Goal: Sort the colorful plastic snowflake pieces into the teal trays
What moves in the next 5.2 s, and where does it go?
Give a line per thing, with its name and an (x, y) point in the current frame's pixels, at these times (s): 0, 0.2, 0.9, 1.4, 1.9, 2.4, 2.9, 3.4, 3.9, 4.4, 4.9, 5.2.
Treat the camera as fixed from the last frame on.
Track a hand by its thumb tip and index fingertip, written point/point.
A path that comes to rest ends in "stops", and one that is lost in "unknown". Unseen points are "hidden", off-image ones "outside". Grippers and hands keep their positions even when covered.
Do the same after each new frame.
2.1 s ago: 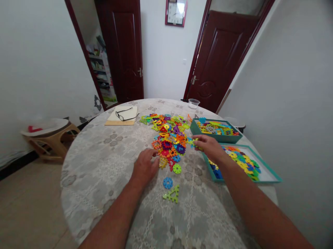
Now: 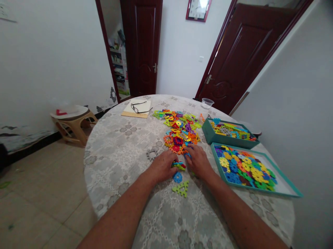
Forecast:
lime green triangle piece: (182, 190) (182, 190) (182, 190) (182, 190) (182, 190) (182, 190) (182, 190) (182, 190) (182, 190) (181, 189) (187, 172) (187, 173)
gray square piece: (152, 154) (152, 154) (152, 154) (152, 154) (153, 154) (154, 154) (157, 151) (185, 162) (172, 152) (160, 144) (161, 149) (163, 149)
small stack of multicolored pieces: (179, 166) (179, 166) (178, 162) (178, 160) (212, 107) hidden hidden hidden hidden hidden hidden hidden
left hand: (177, 168)/(177, 164) (175, 169)/(177, 164) (174, 168)/(175, 163) (174, 164)/(177, 158) (159, 146)/(160, 144) (148, 154)/(150, 148) (158, 159)/(157, 151) (185, 162)/(181, 161) (173, 152)/(174, 147) (162, 146)/(164, 140) (160, 149)/(164, 144) (163, 147)/(165, 144)
right hand: (188, 156)/(183, 150) (185, 155)/(184, 153) (184, 160)/(183, 163) (185, 166)/(180, 160) (215, 110)/(213, 104) (195, 158)/(191, 155) (188, 177)/(184, 174) (191, 173)/(188, 161) (198, 174)/(195, 173) (186, 194)/(184, 190) (192, 169)/(191, 172) (192, 167)/(192, 170)

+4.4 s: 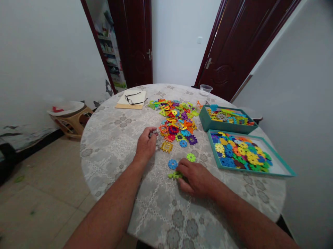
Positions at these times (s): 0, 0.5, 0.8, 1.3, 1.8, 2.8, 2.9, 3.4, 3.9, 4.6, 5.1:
lime green triangle piece: (175, 175) (182, 160) (181, 160) (199, 121) hidden hidden hidden hidden hidden hidden hidden
purple square piece: (192, 140) (192, 140) (192, 140) (192, 140) (192, 140) (192, 140) (192, 140) (192, 139) (194, 139) (174, 149) (171, 146)
left hand: (156, 135)/(157, 130) (154, 139)/(159, 134) (157, 137)/(159, 134) (158, 136)/(160, 133) (163, 137)/(163, 135) (163, 151)/(162, 148) (164, 151)/(162, 148) (166, 147)/(166, 146) (166, 146)/(169, 140) (164, 152)/(170, 146) (164, 149)/(167, 148)
right hand: (180, 179)/(177, 176) (186, 156)/(185, 160) (186, 154)/(186, 157) (205, 118)/(203, 118) (198, 114)/(195, 115) (209, 103)/(208, 104) (202, 113)/(200, 114) (191, 143)/(191, 136) (195, 141)/(193, 132) (180, 153)/(171, 145) (180, 144)/(175, 138)

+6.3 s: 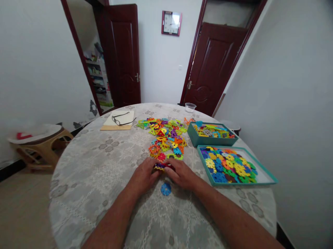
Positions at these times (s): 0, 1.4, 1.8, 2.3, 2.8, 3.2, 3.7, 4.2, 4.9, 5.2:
blue round snowflake: (166, 189) (166, 189) (166, 189) (166, 189) (167, 183) (165, 181) (162, 179) (186, 158) hidden hidden
lime green round snowflake: (185, 179) (185, 179) (185, 178) (181, 170) (177, 165) (170, 177) (170, 178) (192, 160) hidden hidden
blue round snowflake: (176, 164) (176, 164) (176, 164) (176, 164) (172, 169) (168, 174) hidden hidden hidden hidden
left hand: (159, 171)/(162, 166) (151, 163)/(152, 159) (153, 165)/(154, 161) (166, 198)/(167, 183) (164, 190)/(167, 179) (165, 186)/(168, 178) (164, 184)/(164, 179) (166, 172)/(166, 169) (151, 163)/(150, 154) (152, 165)/(150, 153)
right hand: (165, 171)/(162, 167) (183, 163)/(181, 160) (187, 181)/(184, 177) (183, 173)/(182, 172) (178, 168)/(178, 166) (172, 181)/(169, 181) (170, 182)/(167, 177) (191, 163)/(189, 160) (184, 162)/(182, 154) (174, 147)/(175, 140)

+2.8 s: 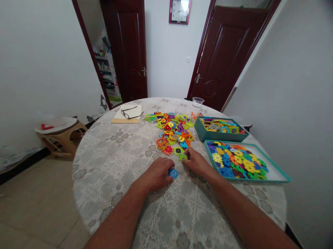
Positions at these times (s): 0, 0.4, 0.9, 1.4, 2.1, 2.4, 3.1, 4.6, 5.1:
blue round snowflake: (173, 174) (172, 171) (169, 169) (193, 151) hidden hidden hidden hidden hidden
lime green round snowflake: (183, 158) (177, 167) (177, 169) (199, 153) hidden hidden hidden hidden hidden
bunch of colorful plastic pieces: hidden hidden hidden hidden (173, 138) (173, 138) (174, 136) (185, 149) (182, 151)
left hand: (171, 179)/(174, 169) (172, 176)/(175, 169) (171, 173)/(171, 169) (173, 163)/(173, 160) (158, 154)/(158, 145) (160, 156)/(157, 145) (163, 163)/(161, 147) (169, 163)/(169, 159) (167, 157)/(167, 152)
right hand: (185, 161)/(185, 158) (178, 172)/(176, 171) (177, 173)/(174, 167) (198, 155)/(196, 153) (191, 155)/(189, 147) (181, 140)/(182, 134) (175, 133)/(176, 130) (189, 163)/(187, 159) (194, 173)/(195, 169)

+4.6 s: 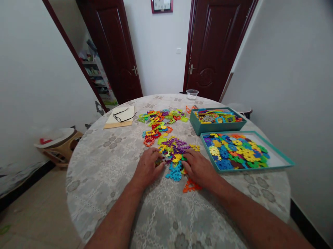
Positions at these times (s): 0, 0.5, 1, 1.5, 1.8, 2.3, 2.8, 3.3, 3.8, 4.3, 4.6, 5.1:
orange triangle piece: (191, 186) (191, 186) (191, 186) (191, 186) (191, 186) (187, 188) (190, 178) (183, 179) (182, 183) stops
blue triangle piece: (174, 173) (174, 173) (174, 172) (173, 173) (171, 172) (170, 175) (179, 180) (176, 178) (181, 184) (180, 182) (181, 183) (181, 185)
orange triangle piece: hidden (187, 168) (186, 166) (182, 172) (177, 172) (176, 178) (182, 184) (184, 184) (182, 186) stops
orange triangle piece: hidden hidden hidden hidden hidden (185, 169) (186, 170) (187, 172) (188, 173) (190, 170) (187, 170) (183, 180)
left hand: (163, 163)/(163, 159) (161, 158)/(161, 152) (175, 181)/(178, 165) (173, 169)/(175, 167) (175, 177)/(177, 170) (171, 179)/(178, 171) (178, 185)/(185, 171) (177, 185)/(185, 176) (181, 189)/(186, 165) (181, 188)/(184, 181) (182, 188)/(184, 176) (181, 190)/(180, 183)
right hand: (183, 161)/(182, 156) (190, 171)/(191, 166) (190, 166)/(193, 166) (188, 173)/(190, 176) (182, 175)/(184, 175) (193, 191)/(193, 184) (196, 184)/(191, 181) (190, 180)/(190, 182) (192, 179)/(193, 181) (195, 176)/(191, 167) (191, 175)/(191, 173) (190, 183)/(187, 184)

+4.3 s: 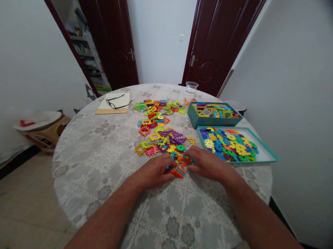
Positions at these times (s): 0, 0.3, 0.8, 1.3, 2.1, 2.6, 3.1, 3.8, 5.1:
orange triangle piece: (176, 171) (176, 171) (176, 173) (177, 172) (178, 170) (179, 160) (174, 151) (169, 147) hidden
blue triangle piece: (174, 172) (175, 172) (175, 174) (176, 173) (177, 173) (177, 163) (172, 154) hidden hidden
orange triangle piece: (176, 174) (176, 175) (175, 176) (176, 176) (177, 175) (176, 166) (171, 157) (169, 152) hidden
orange triangle piece: (184, 160) (182, 160) (177, 169) (178, 170) (180, 168) (178, 159) (173, 150) (171, 147) hidden
light blue toothed frame piece: (188, 155) (188, 155) (188, 155) (188, 158) (188, 159) (218, 133) (208, 107) (201, 111) (201, 111)
left hand: (175, 177)/(178, 170) (176, 177)/(179, 166) (175, 178)/(174, 172) (176, 179)/(173, 173) (175, 176)/(172, 172) (173, 165)/(171, 164) (169, 158)/(168, 154) (170, 156)/(167, 149) (144, 148)/(146, 142)
right hand: (189, 166)/(185, 158) (185, 166)/(185, 164) (184, 172)/(181, 173) (193, 163)/(188, 154) (191, 158)/(188, 157) (221, 132)/(219, 130) (214, 109)/(211, 106) (176, 154)/(169, 148) (179, 148)/(175, 139)

